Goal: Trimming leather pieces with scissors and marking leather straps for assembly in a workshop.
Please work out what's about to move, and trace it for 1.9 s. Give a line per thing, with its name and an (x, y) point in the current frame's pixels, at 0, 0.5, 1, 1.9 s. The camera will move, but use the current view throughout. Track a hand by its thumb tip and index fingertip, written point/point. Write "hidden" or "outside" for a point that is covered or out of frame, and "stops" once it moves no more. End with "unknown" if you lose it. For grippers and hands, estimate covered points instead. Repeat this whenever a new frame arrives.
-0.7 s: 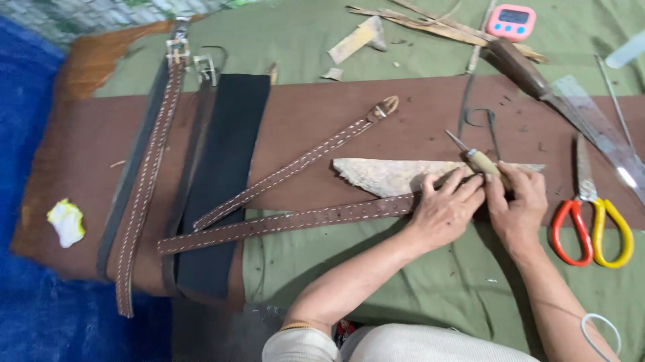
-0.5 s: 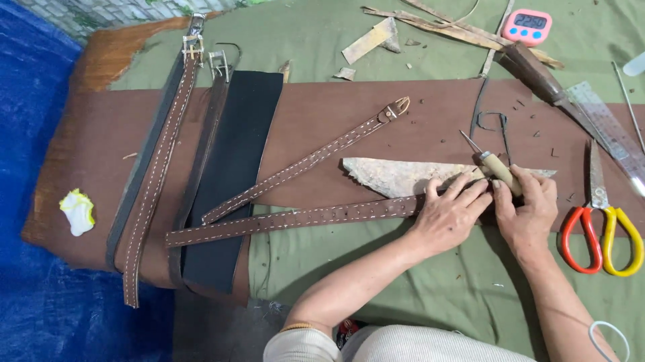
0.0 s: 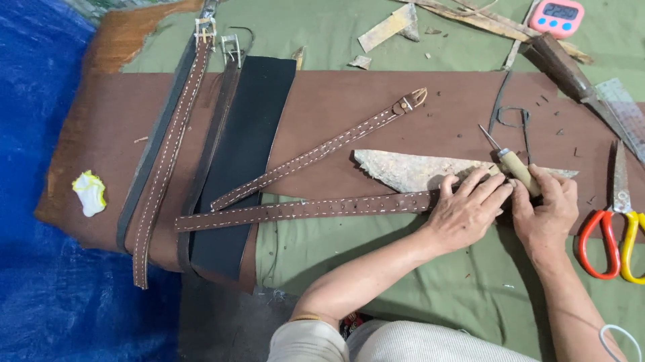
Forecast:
left hand: (496, 206)/(510, 185) (502, 194)/(515, 182) (497, 207)/(514, 188) (496, 205)/(514, 186)

